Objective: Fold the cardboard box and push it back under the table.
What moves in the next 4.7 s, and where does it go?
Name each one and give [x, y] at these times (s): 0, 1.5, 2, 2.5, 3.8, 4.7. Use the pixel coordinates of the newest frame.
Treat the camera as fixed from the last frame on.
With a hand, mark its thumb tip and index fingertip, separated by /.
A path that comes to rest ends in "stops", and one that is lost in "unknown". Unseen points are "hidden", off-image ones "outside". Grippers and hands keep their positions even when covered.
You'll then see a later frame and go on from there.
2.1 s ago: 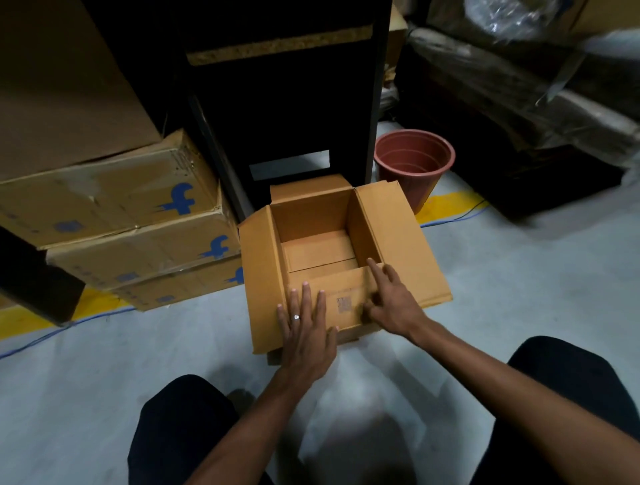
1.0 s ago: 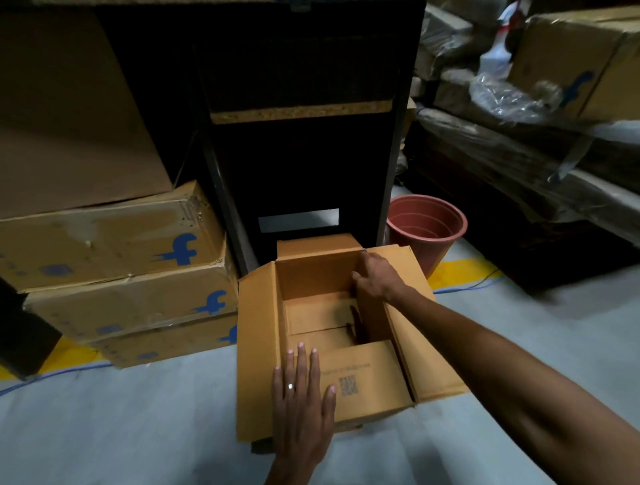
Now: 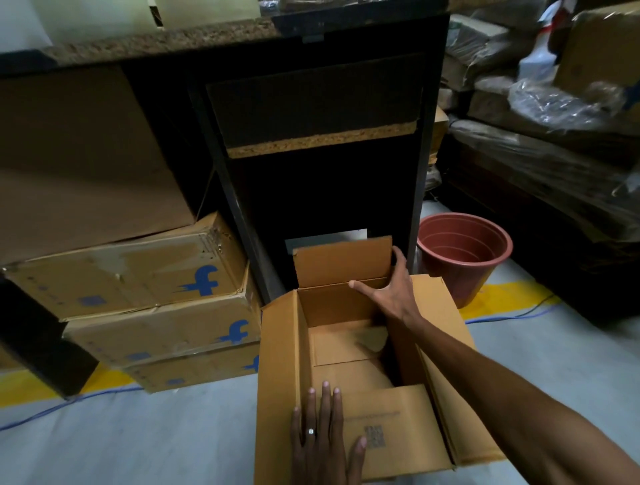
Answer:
small brown cardboard box: [355, 370] [368, 384] [368, 385] [388, 387] [370, 387] [360, 378]
left hand: [365, 446]/[336, 403] [283, 425]/[245, 404] [273, 436]/[242, 397] [362, 441]/[328, 382] [376, 440]/[363, 393] outside/[350, 417]
right hand: [353, 285]/[393, 248] [394, 362]/[394, 315] [399, 356]/[401, 317] [424, 358]/[430, 326] [411, 374]/[421, 326] [407, 482]/[387, 404]

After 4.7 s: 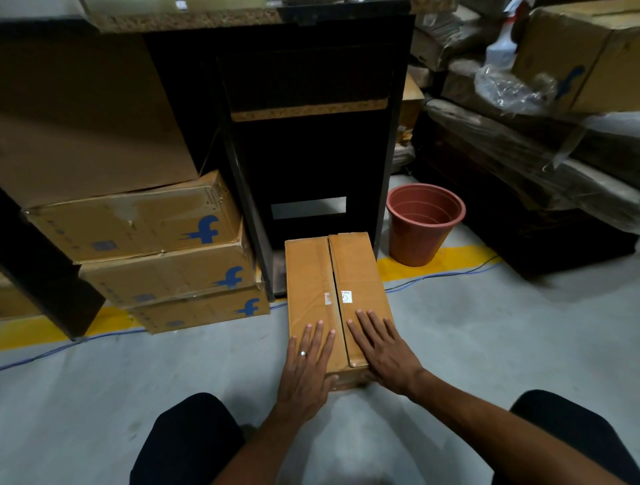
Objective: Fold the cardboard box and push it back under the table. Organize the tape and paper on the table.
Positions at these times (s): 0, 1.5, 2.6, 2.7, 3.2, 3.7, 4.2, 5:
small brown cardboard box: [336, 305] [323, 255] [319, 247] [319, 244] [316, 248] stops
left hand: [338, 381]/[327, 332] [310, 282]/[305, 249] [309, 276]/[305, 239] [309, 274]/[304, 243] [303, 222]/[303, 216] [181, 30]/[229, 90] outside outside
right hand: [368, 377]/[356, 324] [339, 290]/[335, 247] [336, 268]/[333, 233] [340, 270]/[337, 237] [340, 217]/[344, 216] [356, 79]/[350, 113] outside outside

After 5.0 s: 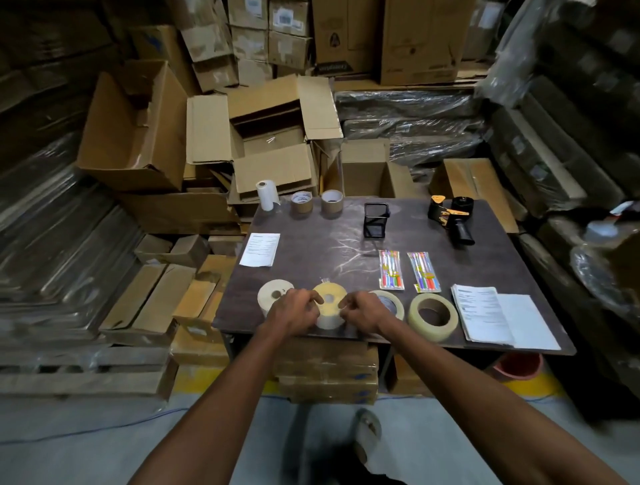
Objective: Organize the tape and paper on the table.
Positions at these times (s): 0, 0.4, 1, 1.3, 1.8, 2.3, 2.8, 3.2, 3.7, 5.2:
small white label roll: [267, 195] [267, 195] [267, 195] [267, 195] [267, 194] [270, 197] [275, 203] [286, 218] [304, 240] [311, 260]
thin brown tape roll: [302, 203] [302, 203] [302, 203] [302, 203] [302, 201] [304, 205] [303, 211] [318, 228] [329, 246] [337, 268]
left hand: [312, 304]/[319, 300] [291, 254]/[297, 254] [267, 218]/[271, 217] [263, 205]/[265, 203] [270, 201]/[256, 193] [270, 197]/[263, 191] [276, 203]/[272, 199] [288, 218]/[285, 214] [306, 240]/[300, 235] [300, 221]/[299, 217]
right hand: [342, 311]/[341, 310] [320, 254]/[321, 258] [303, 228]/[304, 230] [301, 215]/[302, 213] [293, 203]/[303, 193] [293, 204]/[308, 189] [292, 210]/[306, 198] [307, 231]/[323, 215] [314, 248]/[333, 232] [333, 211]/[342, 204]

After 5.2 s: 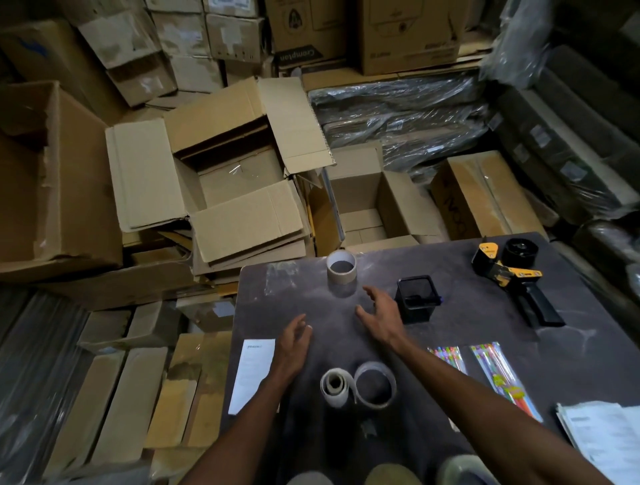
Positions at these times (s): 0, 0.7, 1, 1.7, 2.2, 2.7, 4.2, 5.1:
thin brown tape roll: [342, 267] [340, 265] [342, 276] [352, 332] [352, 354] stops
large white label roll: [310, 479] [310, 479] [310, 479] [310, 479] [310, 479] [310, 479] [310, 479] outside
left hand: [309, 328]/[304, 315] [313, 324]/[304, 304] [311, 326]/[303, 306] [309, 356]/[314, 346] [321, 386]/[323, 374] [324, 421]/[325, 380] [309, 446]/[314, 424] outside
right hand: [356, 307]/[364, 287] [329, 275]/[350, 249] [333, 290]/[351, 262] [350, 340]/[357, 316] [370, 361]/[362, 340] [367, 370]/[369, 348] [390, 408]/[393, 378] outside/[418, 473]

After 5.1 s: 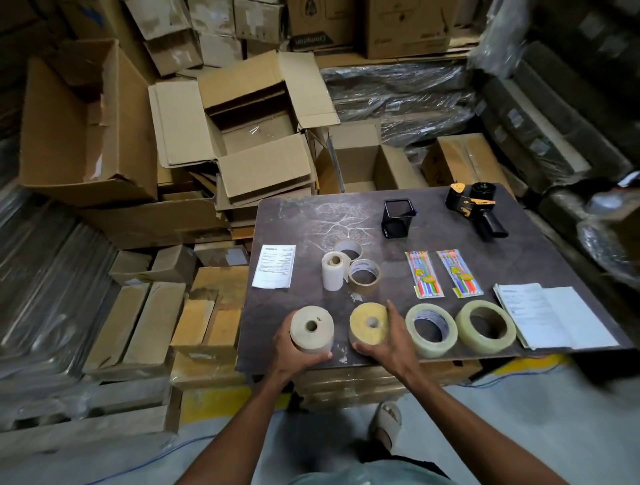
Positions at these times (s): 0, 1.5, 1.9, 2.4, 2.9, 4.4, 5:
large white label roll: [312, 329] [297, 295] [290, 248] [276, 212] [275, 204] stops
large yellow-topped label roll: [370, 325] [353, 277] [350, 223] [328, 193] [313, 196] stops
left hand: [330, 353]/[302, 314] [318, 303]/[282, 271] [316, 252]/[279, 222] [295, 214]/[267, 191] [284, 202]/[264, 183] [285, 204]/[262, 187] [290, 194]/[287, 187]
right hand: [353, 350]/[389, 305] [343, 295]/[362, 247] [343, 239]/[359, 191] [320, 200]/[334, 168] [300, 198]/[318, 177] [304, 207]/[324, 180] [321, 197]/[334, 182]

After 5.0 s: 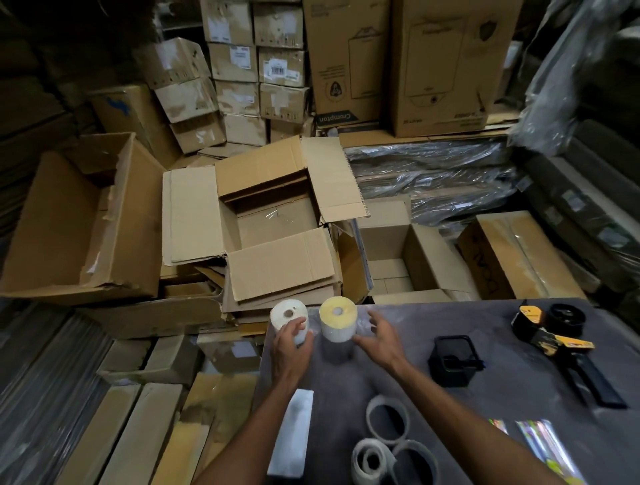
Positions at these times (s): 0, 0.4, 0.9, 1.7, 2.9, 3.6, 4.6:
clear tape roll with white core: outside outside outside outside outside outside [399, 312]
clear tape roll with brown core: outside outside outside outside outside outside [456, 302]
left hand: [309, 334]/[305, 322] [357, 369]/[358, 362] [434, 476]/[434, 463] outside outside outside [449, 333]/[394, 294]
right hand: [349, 338]/[366, 310] [391, 372]/[401, 340] [454, 467]/[456, 424] outside outside outside [476, 331]/[495, 280]

